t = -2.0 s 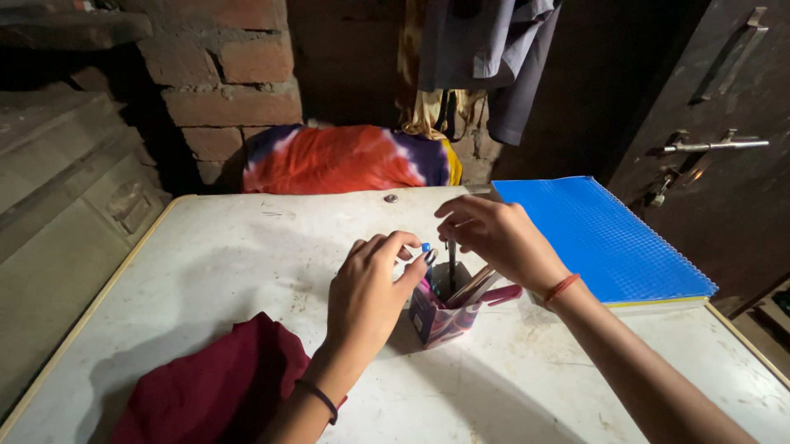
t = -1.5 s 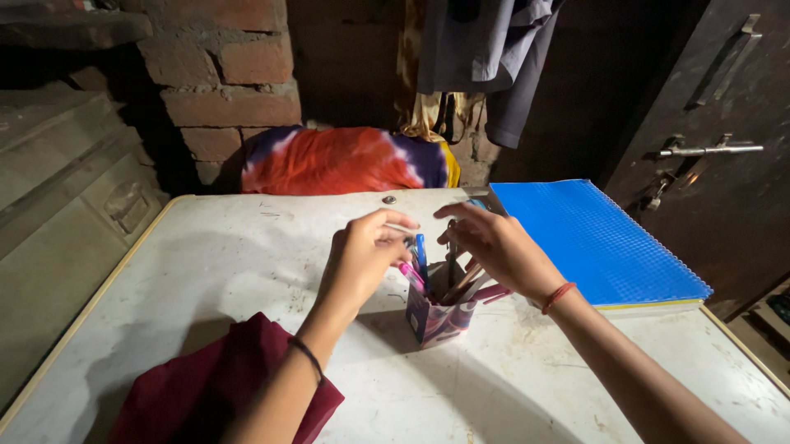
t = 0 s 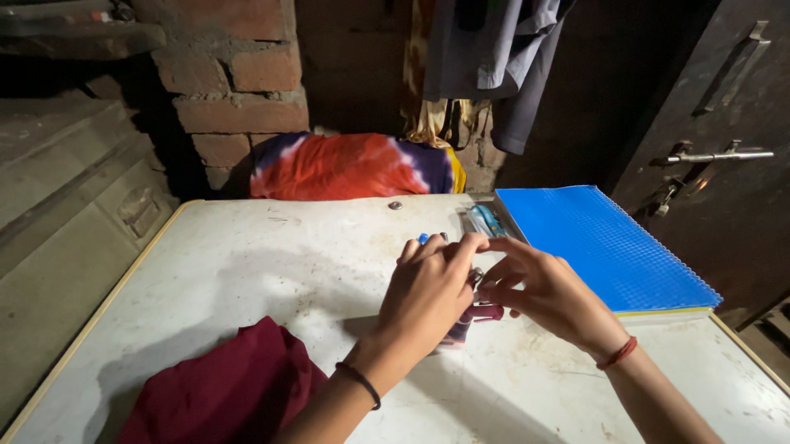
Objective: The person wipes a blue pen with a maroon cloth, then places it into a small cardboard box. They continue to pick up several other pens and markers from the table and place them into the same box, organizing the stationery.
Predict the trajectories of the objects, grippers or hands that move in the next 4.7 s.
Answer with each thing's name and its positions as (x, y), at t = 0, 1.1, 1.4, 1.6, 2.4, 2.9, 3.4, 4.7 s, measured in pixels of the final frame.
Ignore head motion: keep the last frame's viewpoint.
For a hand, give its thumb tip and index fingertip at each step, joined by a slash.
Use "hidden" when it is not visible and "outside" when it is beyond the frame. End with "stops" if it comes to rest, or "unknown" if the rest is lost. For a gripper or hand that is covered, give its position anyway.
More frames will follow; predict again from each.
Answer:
magenta capped pen: (485, 312) (485, 312) (485, 312) (485, 312) (485, 312) (485, 312) (485, 312) (480, 280)
dark grey pen: hidden (475, 298) (472, 283) (477, 262) (453, 271) (451, 271) (450, 263) (451, 264)
blue pen: (423, 239) (424, 257) (419, 266) (423, 261) (421, 254) (420, 252) (420, 253) (416, 267)
left hand: (466, 283)/(479, 243) (434, 301)/(444, 278) (437, 301)/(442, 273) (436, 298)/(438, 274) (434, 299)/(433, 259) (436, 301)/(437, 261) (437, 299)/(434, 263) (417, 285)/(420, 263)
right hand: (480, 292)/(474, 245) (482, 309)/(474, 272) (498, 276)/(492, 254) (515, 247)/(511, 222) (468, 263)/(458, 237) (464, 255)/(465, 235) (459, 243)/(462, 232) (502, 273)/(500, 255)

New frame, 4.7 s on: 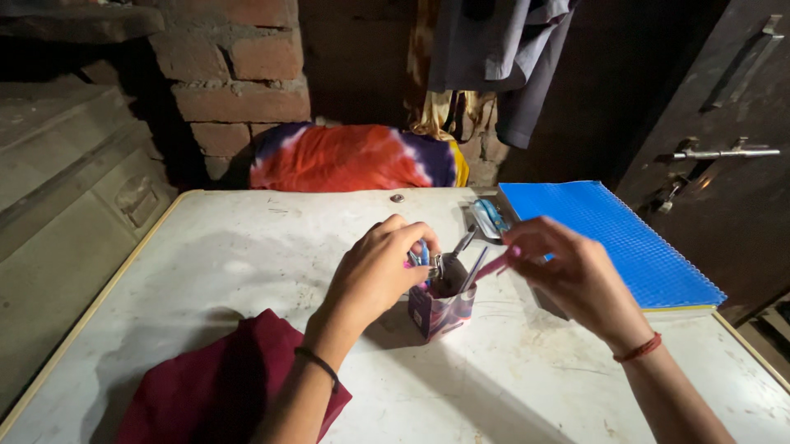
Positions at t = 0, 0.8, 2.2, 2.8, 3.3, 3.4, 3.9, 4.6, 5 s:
magenta capped pen: (491, 266) (466, 259) (475, 258) (475, 258) (475, 258) (475, 258) (475, 258) (475, 258) (490, 266)
bright pink pen: hidden hidden (428, 264) (436, 258) (464, 248) (464, 243) (453, 271) (449, 284) (449, 284)
blue pen: (423, 254) (430, 253) (420, 263) (420, 263) (420, 263) (420, 263) (420, 263) (442, 243) (437, 249)
thin striped pencil: (473, 270) (473, 270) (475, 277) (488, 268) (471, 289) (468, 291) stops
left hand: (425, 272)/(428, 250) (443, 279)/(443, 259) (418, 234)/(421, 215) (435, 211)/(432, 196) (473, 252)/(464, 242) (473, 247)/(467, 237) (459, 272)/(458, 259) (441, 253)/(448, 216) (438, 238)/(439, 221)
right hand: (511, 262)/(509, 244) (474, 236)/(476, 218) (500, 261)/(491, 246) (519, 242)/(514, 227) (475, 295)/(471, 267) (471, 296)/(468, 273) (470, 294)/(468, 268) (504, 259)/(497, 226) (505, 262)/(500, 233)

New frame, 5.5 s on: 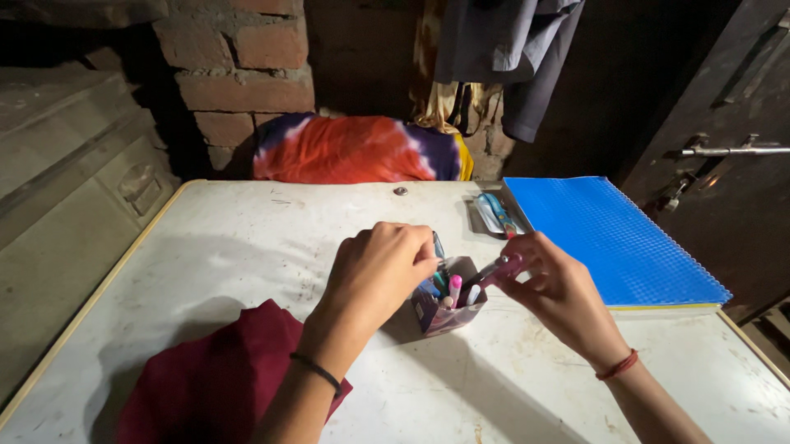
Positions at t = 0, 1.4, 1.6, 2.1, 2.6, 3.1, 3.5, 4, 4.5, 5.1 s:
magenta capped pen: (500, 270) (493, 242) (501, 229) (462, 240) stops
bright pink pen: (454, 289) (454, 289) (454, 289) (454, 289) (454, 289) (454, 289) (454, 289) (455, 244) (490, 267) (486, 276)
dark grey pen: (486, 271) hidden hidden (480, 285) (480, 285) (483, 255) (479, 263) (476, 251) stops
teal pen: (438, 279) (416, 241) hidden hidden hidden (409, 249) (413, 251) (418, 252) stops
left hand: (432, 257)/(423, 259) (430, 242)/(423, 217) (427, 239)/(424, 220) (427, 239)/(428, 222) (427, 235)/(428, 224) (434, 233)/(431, 224) (438, 239)/(436, 228) (443, 245)/(444, 225) (433, 246)/(435, 230) (430, 243)/(430, 221)
right hand: (498, 281)/(505, 248) (518, 220)/(513, 196) (529, 194)/(526, 170) (466, 225)/(476, 209) (496, 260)/(485, 230) (498, 251)/(492, 230) (485, 259)/(483, 241) (451, 259)/(452, 220) (510, 245)/(519, 226) (495, 260)/(502, 235)

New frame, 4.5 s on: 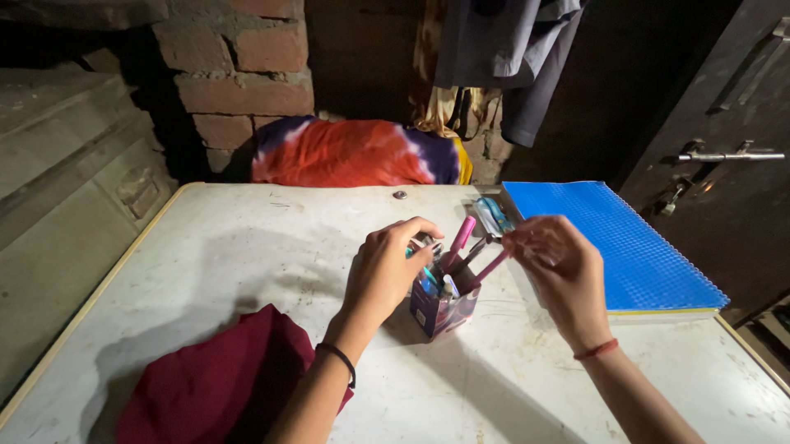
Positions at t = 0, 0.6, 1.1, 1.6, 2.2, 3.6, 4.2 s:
bright pink pen: (489, 268) (486, 277) (474, 257) stops
thin striped pencil: (449, 285) (449, 285) (464, 280) (476, 275) (482, 293) (476, 284) (478, 283)
left hand: (432, 248)/(435, 233) (430, 245)/(429, 224) (430, 255)/(431, 228) (423, 252)/(429, 234) (429, 246)/(431, 237) (417, 222)/(426, 204) (426, 226)/(417, 217)
right hand: (508, 247)/(517, 228) (493, 262)/(500, 238) (474, 307)/(452, 268) (489, 278)/(487, 253) (490, 306)/(491, 280) (493, 296)/(482, 270) (481, 296)/(478, 266)

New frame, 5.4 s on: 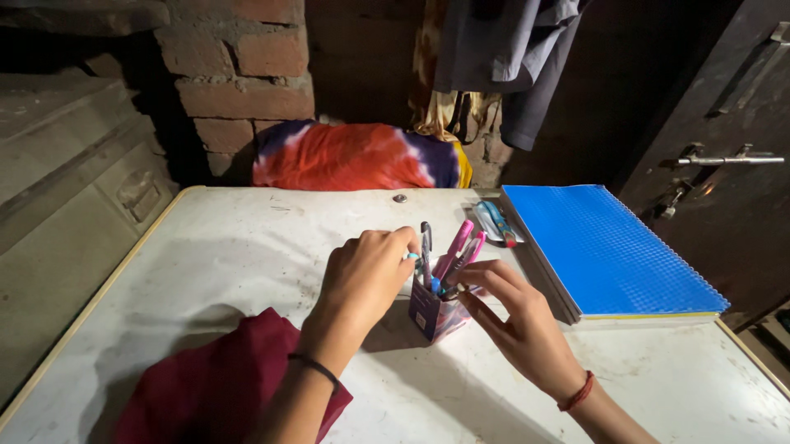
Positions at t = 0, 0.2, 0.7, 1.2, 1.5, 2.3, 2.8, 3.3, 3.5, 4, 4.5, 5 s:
clear plastic case with blue pack: (495, 223) (495, 223) (495, 223) (495, 223) (495, 223) (495, 223) (495, 223) (495, 223) (478, 201) (477, 196) (558, 234) (649, 333)
teal pen: (416, 260) (430, 264) (424, 266) (424, 266) (424, 266) (432, 260) (426, 262) (431, 263) (429, 259) (428, 259) (435, 257) (435, 257)
thin striped pencil: (458, 291) (457, 294) (483, 283) stops
left hand: (413, 258)/(410, 249) (417, 239)/(417, 236) (418, 239)/(441, 213) (406, 275)/(444, 238) (416, 277)/(434, 253) (423, 263)/(426, 242) (424, 258)/(436, 242) (430, 244)/(436, 231) (432, 236)/(437, 217) (436, 231)/(441, 214) (607, 361)/(601, 312) (609, 347)/(622, 323)
right hand: (461, 305)/(452, 282) (464, 307)/(452, 284) (493, 266)/(481, 237) (480, 266)/(480, 231) (480, 268)/(479, 237) (491, 256)/(483, 246) (500, 241)/(489, 224) (494, 215)/(505, 201) (484, 233)/(490, 204) (490, 218)/(490, 202) (572, 266)/(574, 227) (646, 359)/(623, 329)

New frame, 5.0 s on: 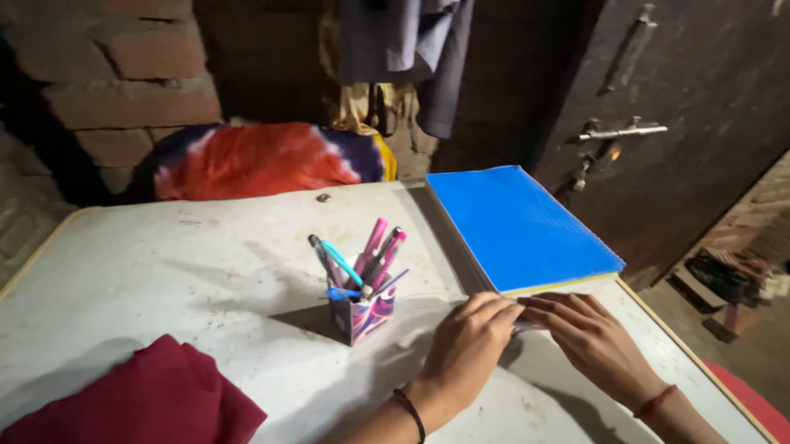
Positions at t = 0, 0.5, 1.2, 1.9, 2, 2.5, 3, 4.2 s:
patterned cardboard pen box: (362, 313) (362, 313) (362, 313) (362, 313) (362, 313) (396, 295) (422, 288) (371, 261)
clear plastic case with blue pack: (523, 321) (552, 307) (552, 308) (550, 321) stops
magenta capped pen: (372, 243) (372, 243) (372, 243) (372, 243) (372, 243) (401, 227) (440, 224) (388, 208)
bright pink pen: (386, 259) (386, 259) (386, 259) (386, 259) (386, 259) (417, 243) (451, 240) (396, 221)
dark grey pen: (380, 254) (380, 254) (380, 254) (380, 254) (380, 254) (410, 238) (447, 233) (394, 215)
blue pen: (342, 294) (342, 294) (342, 294) (342, 294) (342, 294) (373, 275) (399, 257) (334, 231)
teal pen: (342, 261) (342, 261) (342, 261) (342, 261) (342, 261) (375, 245) (410, 229) (355, 212)
grey pen with black tip: (325, 259) (325, 259) (325, 259) (325, 259) (325, 259) (360, 240) (397, 224) (343, 209)
thin striped pencil: (390, 282) (390, 282) (390, 282) (390, 282) (390, 282) (427, 265) (459, 260) hidden
left hand: (509, 331)/(519, 306) (528, 345)/(537, 323) (545, 350)/(554, 324) (359, 322)/(263, 237) (351, 327)/(268, 245) (405, 299)/(370, 244) (417, 292)/(411, 245) (363, 268)/(364, 243)
right hand: (547, 333)/(524, 309) (568, 348)/(552, 312) (580, 342)/(576, 293) (433, 326)/(431, 260) (416, 319)/(412, 248) (401, 290)/(411, 228) (437, 284)/(440, 232) (410, 280)/(413, 233)

